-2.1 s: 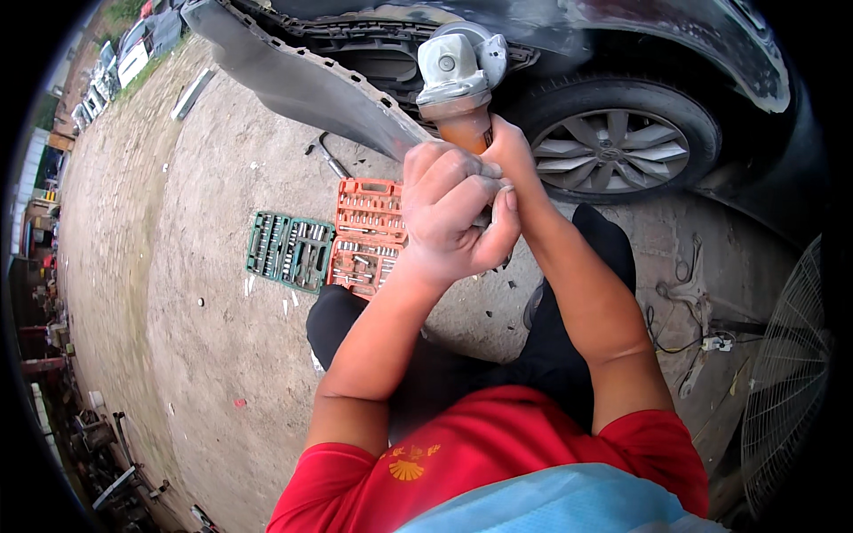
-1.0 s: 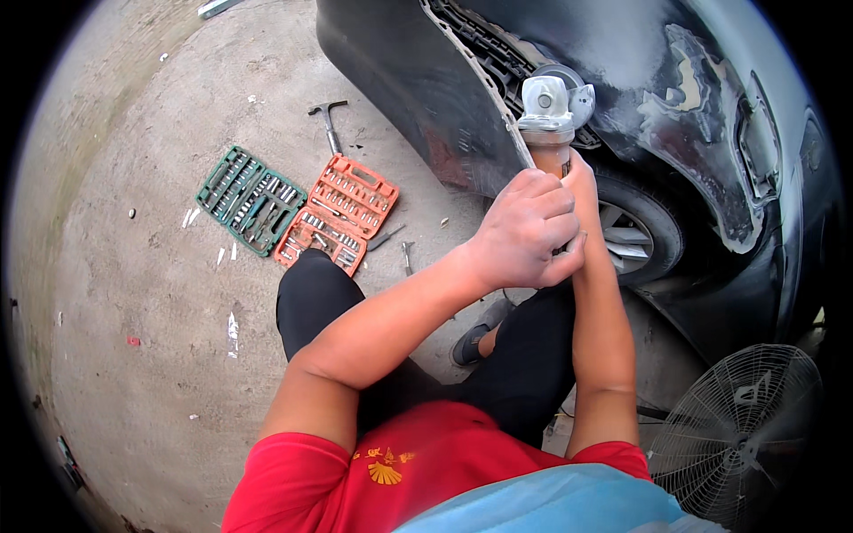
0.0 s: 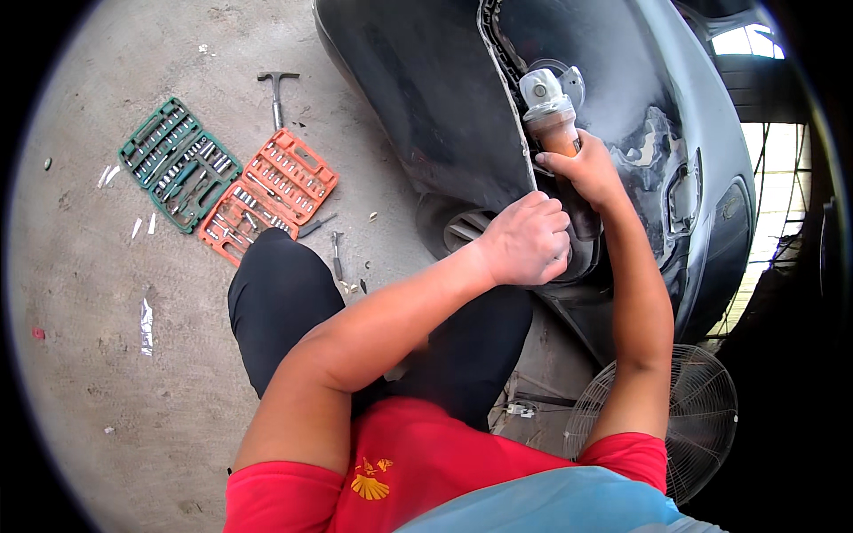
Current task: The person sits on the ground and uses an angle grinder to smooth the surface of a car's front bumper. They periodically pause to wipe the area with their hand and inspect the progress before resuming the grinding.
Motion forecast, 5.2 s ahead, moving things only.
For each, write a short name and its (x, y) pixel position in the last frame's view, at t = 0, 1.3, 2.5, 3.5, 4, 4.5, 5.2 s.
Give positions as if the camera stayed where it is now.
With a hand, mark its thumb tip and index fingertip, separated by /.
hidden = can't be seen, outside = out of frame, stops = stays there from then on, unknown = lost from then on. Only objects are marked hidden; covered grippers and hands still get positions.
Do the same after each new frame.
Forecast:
orange and grey angle grinder: (561, 137) (576, 78) (593, 120) (576, 115) (627, 230) (588, 291) (570, 290)
dark grey car bumper: (429, 107) (415, 105) (416, 112) (427, 115) (456, 113) (471, 122) (494, 120)
left hand: (560, 251)/(550, 249) (569, 254)/(558, 248) (568, 254)/(558, 248) (568, 250)/(557, 247) (567, 240)/(555, 239) (552, 215)/(564, 206) (520, 316)/(521, 287)
right hand: (542, 157)/(555, 150) (576, 108)/(581, 95) (592, 149)/(603, 137) (567, 140)/(576, 134) (607, 237)/(610, 224) (581, 289)/(590, 265) (569, 300)/(577, 262)

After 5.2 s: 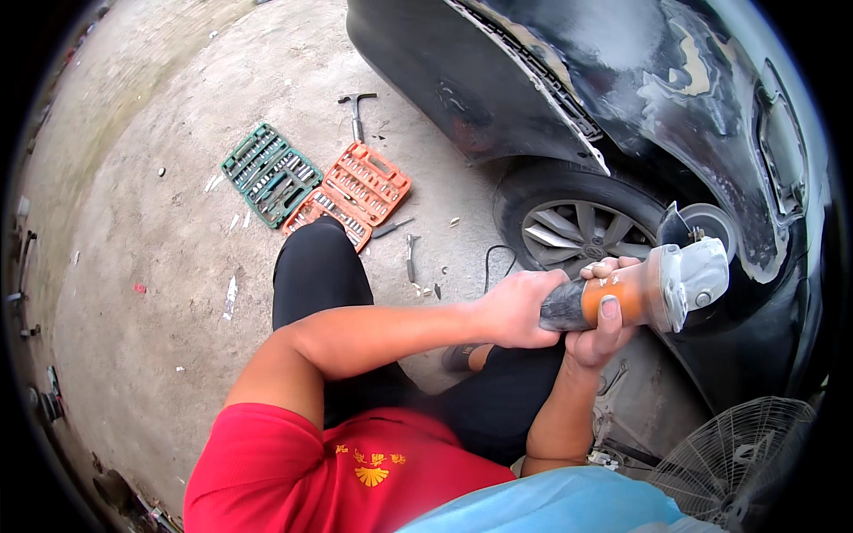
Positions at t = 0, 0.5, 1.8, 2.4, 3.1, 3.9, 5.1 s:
orange and grey angle grinder: (621, 296) (627, 293) (574, 264) (584, 265) (605, 281) (585, 269) (661, 278)
left hand: (556, 330)/(560, 291) (554, 314)/(554, 278) (525, 307)/(535, 265) (532, 322)/(536, 286) (540, 336)/(548, 300) (533, 325)/(541, 286) (594, 314)/(600, 279)
right hand: (603, 306)/(629, 253) (580, 291)/(608, 252) (555, 275)/(568, 249) (559, 277)/(570, 250) (581, 288)/(594, 259) (565, 275)/(573, 258) (652, 270)/(652, 268)

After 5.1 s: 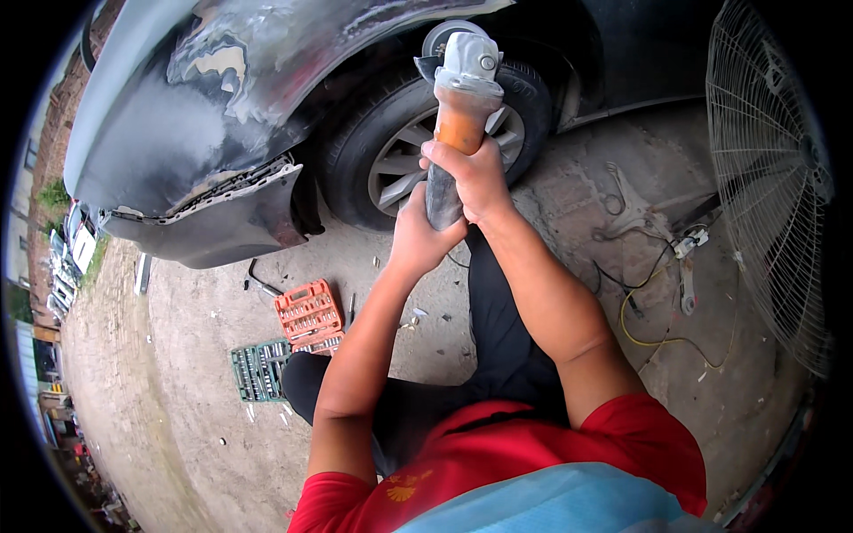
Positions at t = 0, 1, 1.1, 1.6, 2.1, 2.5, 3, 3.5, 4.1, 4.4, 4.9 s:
orange and grey angle grinder: (460, 127) (463, 116) (466, 121) (453, 120) (459, 123) (455, 125) (463, 118) (465, 143) (407, 188) (400, 190) (367, 209)
left hand: (464, 218)/(441, 191) (470, 208)/(444, 186) (471, 211)/(446, 189) (469, 211)/(442, 187) (470, 212)/(444, 188) (468, 212)/(443, 191) (470, 211)/(444, 188) (455, 231)/(433, 207) (437, 263)/(418, 234) (428, 273)/(413, 239) (406, 287)/(401, 264)
right hand: (426, 149)/(434, 142) (434, 135)/(439, 129) (437, 137)/(443, 134) (425, 143)/(432, 139) (432, 142)/(437, 136) (426, 144)/(433, 142) (435, 135)/(440, 133) (437, 162)/(439, 148) (381, 215)/(379, 199) (388, 209)/(373, 194) (356, 243)/(344, 216)

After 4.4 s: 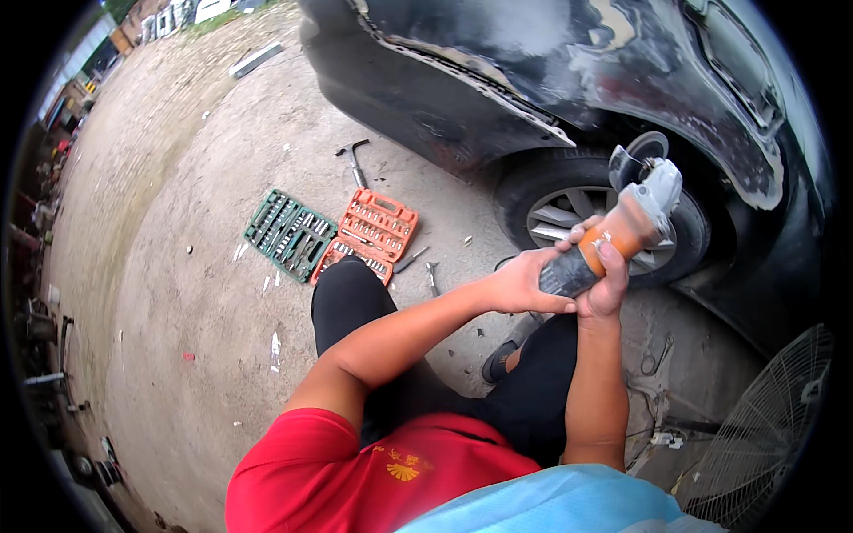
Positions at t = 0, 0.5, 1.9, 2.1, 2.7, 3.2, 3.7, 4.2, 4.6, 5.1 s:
orange and grey angle grinder: (609, 240) (585, 230) (560, 226) (571, 228) (649, 233) (658, 186) (503, 34) (462, 20) (447, 21) (424, 16)
left hand: (567, 310)/(569, 273) (547, 307)/(549, 283) (530, 303)/(527, 264) (537, 301)/(530, 252) (634, 307)/(630, 259) (689, 293)/(688, 242) (616, 101)/(597, 81) (546, 37)/(542, 32) (516, 23)/(521, 24) (501, 14)/(501, 14)
right hand: (601, 247)/(589, 221) (570, 249)/(561, 214) (520, 254)/(535, 209) (530, 250)/(548, 210) (598, 242)/(615, 222) (616, 212)/(639, 180) (476, 84)/(503, 51) (450, 61)/(482, 28) (435, 61)/(467, 31) (412, 56)/(443, 30)

